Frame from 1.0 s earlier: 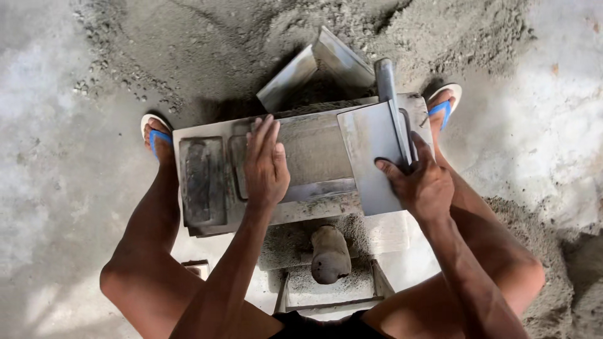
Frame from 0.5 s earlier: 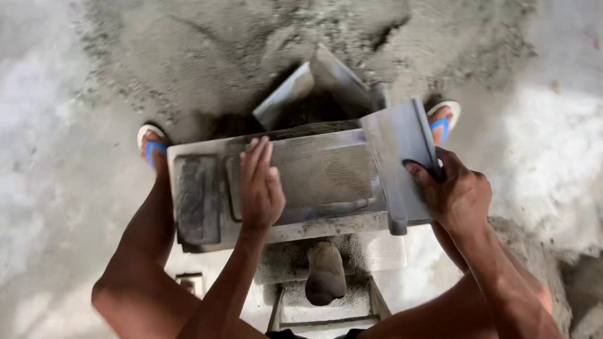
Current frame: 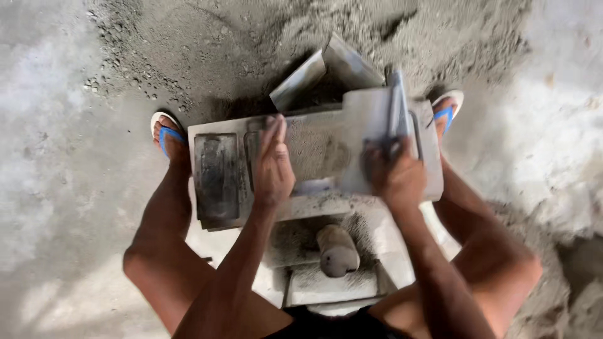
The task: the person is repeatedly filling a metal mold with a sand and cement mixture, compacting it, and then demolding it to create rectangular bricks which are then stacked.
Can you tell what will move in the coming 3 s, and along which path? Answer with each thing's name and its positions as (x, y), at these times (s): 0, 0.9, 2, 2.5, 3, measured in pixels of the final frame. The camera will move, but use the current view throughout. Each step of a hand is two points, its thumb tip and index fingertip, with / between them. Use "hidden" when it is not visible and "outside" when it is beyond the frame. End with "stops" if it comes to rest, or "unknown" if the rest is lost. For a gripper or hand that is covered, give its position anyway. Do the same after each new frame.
flat metal scraper plate: (373, 139) outside (562, 272) stops
dark rectangular press plate with handle: (217, 177) (217, 177) (217, 177) (219, 172) (341, 150)
left hand: (276, 148)/(281, 122) (541, 142)/(552, 122) (270, 145)/(259, 135) (230, 165)/(205, 172) (355, 169)/(340, 142)
right hand: (372, 149)/(396, 148) outside (378, 169)/(374, 144) (375, 170)/(376, 151) (432, 152)/(425, 157)

